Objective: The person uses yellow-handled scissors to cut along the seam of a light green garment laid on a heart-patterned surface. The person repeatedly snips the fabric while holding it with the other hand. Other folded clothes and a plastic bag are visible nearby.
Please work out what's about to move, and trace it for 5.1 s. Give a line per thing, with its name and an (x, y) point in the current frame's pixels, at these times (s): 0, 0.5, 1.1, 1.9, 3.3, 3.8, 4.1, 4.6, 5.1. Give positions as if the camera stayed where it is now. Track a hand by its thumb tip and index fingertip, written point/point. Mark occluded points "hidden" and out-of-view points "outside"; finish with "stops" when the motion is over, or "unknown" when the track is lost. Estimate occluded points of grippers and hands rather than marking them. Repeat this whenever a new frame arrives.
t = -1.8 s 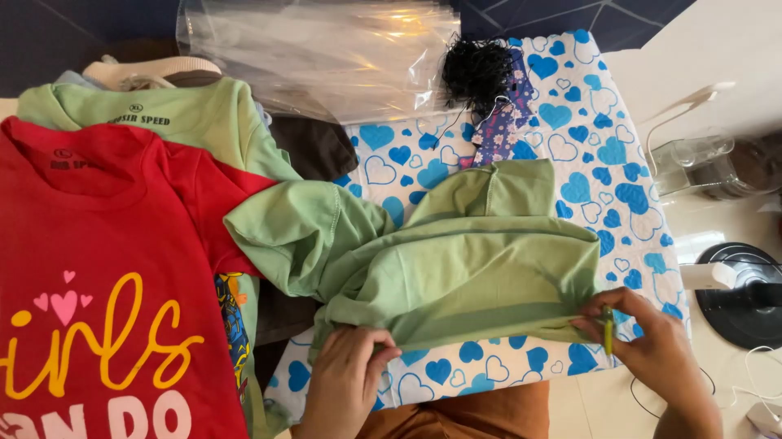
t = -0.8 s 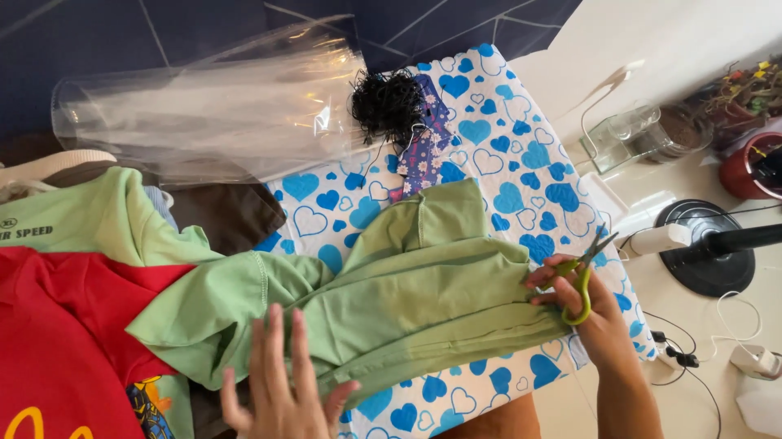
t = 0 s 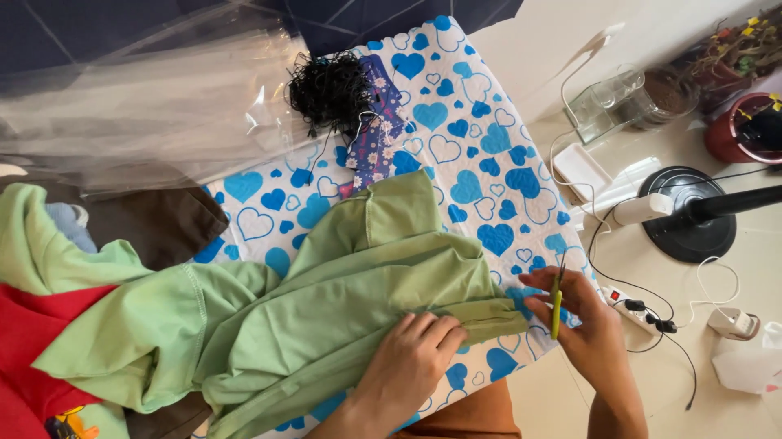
light green shirt, inside out: (312, 311) (316, 309) (329, 305) (306, 332) (295, 301) (303, 298) (296, 299) (291, 300) (288, 300)
yellow-handled scissors: (557, 299) (485, 319) (530, 318) (516, 369) (409, 331) (438, 342) (442, 360) (448, 390) (420, 399)
left hand: (445, 342)/(461, 337) (487, 364)/(485, 335) (415, 364)/(418, 345) unknown
right hand: (528, 307)/(537, 280) (506, 330)/(487, 304) (514, 341)/(521, 309) (455, 390)/(477, 366) (377, 345)/(387, 326) (418, 373)/(440, 315) unknown

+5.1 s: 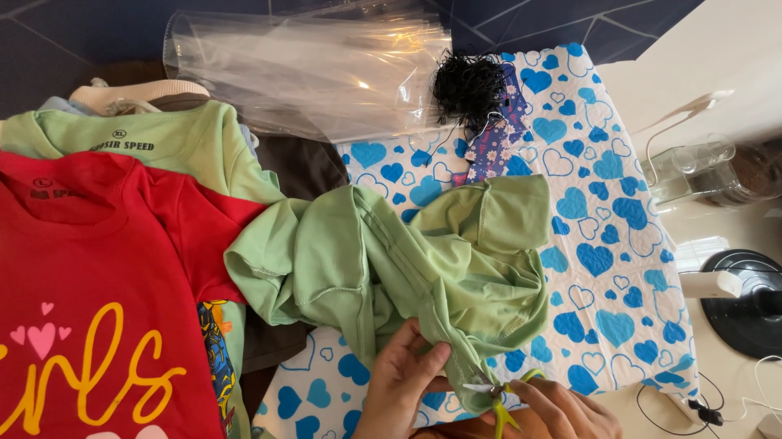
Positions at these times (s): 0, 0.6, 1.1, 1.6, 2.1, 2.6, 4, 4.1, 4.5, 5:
yellow-handled scissors: (501, 394) (490, 397) (494, 396) (496, 401) (498, 406) (492, 402) (509, 391) (512, 391) (512, 389) (498, 421)
left hand: (445, 346)/(449, 334) (469, 375)/(453, 334) (472, 373)/(450, 334) (479, 377)/(453, 338) (481, 382)/(455, 341) (480, 380)/(459, 338) (473, 377)/(467, 361) (474, 377)/(471, 377) (475, 385)/(456, 388) (469, 388)/(458, 390)
right hand: (485, 412)/(515, 377) (492, 389)/(498, 387) (492, 392)/(495, 387) unknown

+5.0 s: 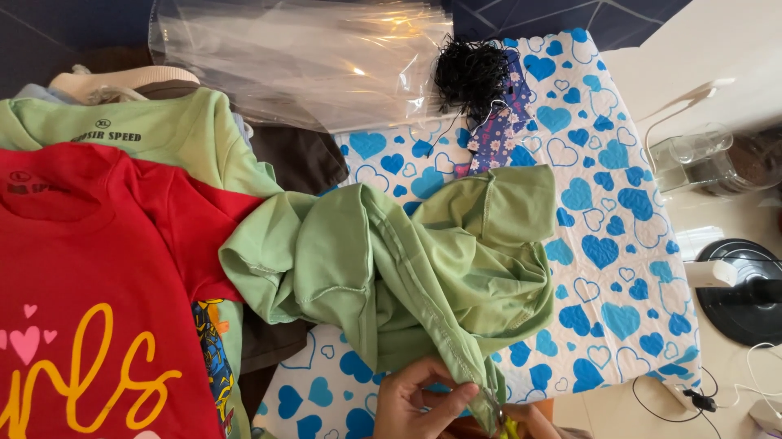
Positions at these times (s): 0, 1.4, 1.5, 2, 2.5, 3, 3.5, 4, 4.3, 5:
yellow-handled scissors: (502, 417) (492, 426) (492, 425) (491, 421) (488, 416) (483, 421) (489, 417) (487, 416) (483, 411) (486, 421)
left hand: (475, 386)/(463, 389) (472, 392)/(464, 396) (472, 392)/(461, 399) (471, 396)/(458, 399) (470, 398)/(457, 400) (461, 384)/(457, 382) (465, 390)/(449, 401) (466, 388)/(444, 402) (462, 395)/(444, 401) (459, 380)/(453, 387)
right hand: (483, 419)/(493, 418) (495, 431)/(486, 418) (479, 434)/(489, 417) (492, 428)/(480, 408) (500, 424)/(481, 408) (491, 430)/(471, 428) (471, 423)/(484, 413) (470, 432)/(481, 407) (495, 412)/(472, 393) (482, 421)/(479, 428)

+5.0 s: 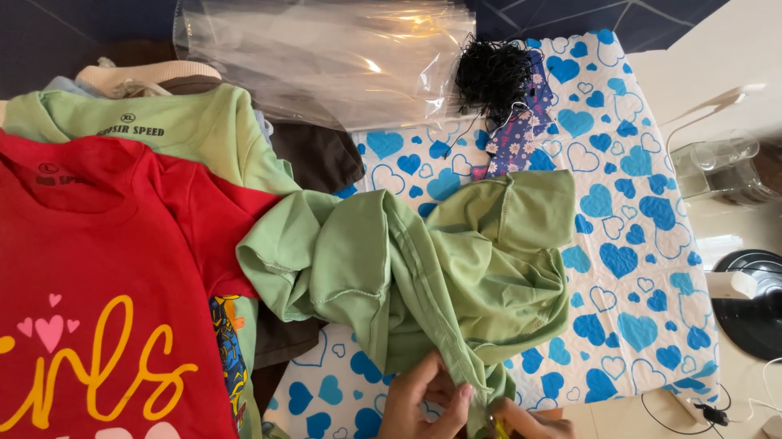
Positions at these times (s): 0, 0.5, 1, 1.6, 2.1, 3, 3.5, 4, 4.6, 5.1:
yellow-handled scissors: (496, 424) (494, 424) (491, 424) (493, 421) (488, 423) (545, 421) (524, 409) (488, 348) (529, 378) (549, 383)
left hand: (471, 383)/(465, 389) (475, 399)/(477, 372) (474, 396)/(477, 384) (476, 398)/(475, 383) (471, 389)/(477, 374) (462, 351)/(459, 354) (487, 339)/(484, 317) (469, 358)/(455, 364) (475, 379)/(468, 384) (478, 373)/(466, 382)
right hand: (492, 424)/(488, 431) (509, 432)/(489, 413) (493, 438)/(488, 438) (484, 435)/(488, 414) (476, 436)/(490, 438) (543, 433)/(544, 407) (504, 437)/(523, 406) (504, 370)/(494, 339) (504, 382)/(522, 357) (521, 396)/(539, 366)

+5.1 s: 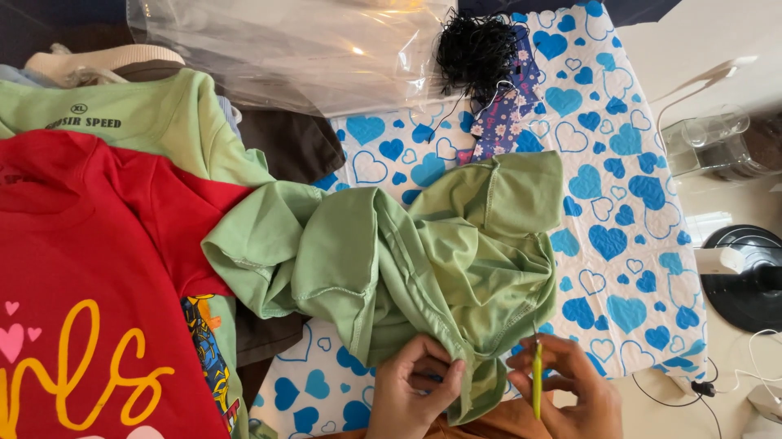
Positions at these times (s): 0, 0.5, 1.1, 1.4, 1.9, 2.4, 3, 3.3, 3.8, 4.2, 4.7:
yellow-handled scissors: (536, 368) (493, 413) (485, 399) (487, 399) (484, 406) (484, 401) (486, 405) (488, 405) stops
left hand: (465, 362)/(452, 371) (463, 363)/(451, 373) (471, 373)/(455, 375) (465, 370)/(450, 375) (466, 373)/(457, 374) (467, 373)/(451, 379) (466, 375)/(455, 380) (467, 378)/(456, 379) (469, 383)/(460, 380) stops
right hand: (508, 382)/(526, 351) (493, 416)/(485, 413) (472, 420)/(483, 388) (483, 417)/(484, 386) (502, 416)/(479, 389) (484, 410)/(478, 397) (476, 408)/(476, 391) (497, 414)/(478, 392) (489, 420)/(476, 393) (504, 418)/(480, 394) (499, 419)/(474, 389)

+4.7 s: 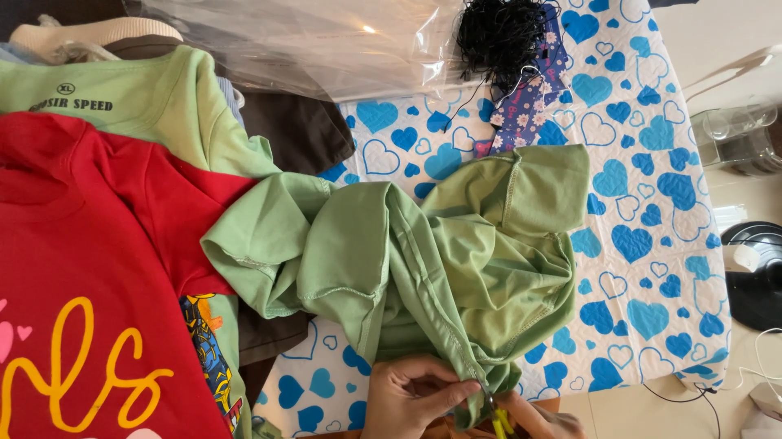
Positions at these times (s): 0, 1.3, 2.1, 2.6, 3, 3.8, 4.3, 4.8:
yellow-handled scissors: (496, 411) (490, 408) (495, 406) (495, 400) (493, 398) (492, 391) (492, 396) (482, 392)
left hand: (478, 390)/(467, 384) (473, 377)/(454, 384) (475, 379)/(462, 385) (476, 381)/(460, 385) (476, 380)/(459, 385) (469, 367)/(449, 375) (469, 367)/(454, 369) (468, 367)/(445, 374)
right hand: (505, 420)/(480, 389) (472, 416)/(483, 392) (465, 427)/(483, 387) (473, 425)/(487, 372) (469, 421)/(487, 375) (464, 407)/(491, 385) (461, 425)/(485, 368) (446, 421)/(483, 390)

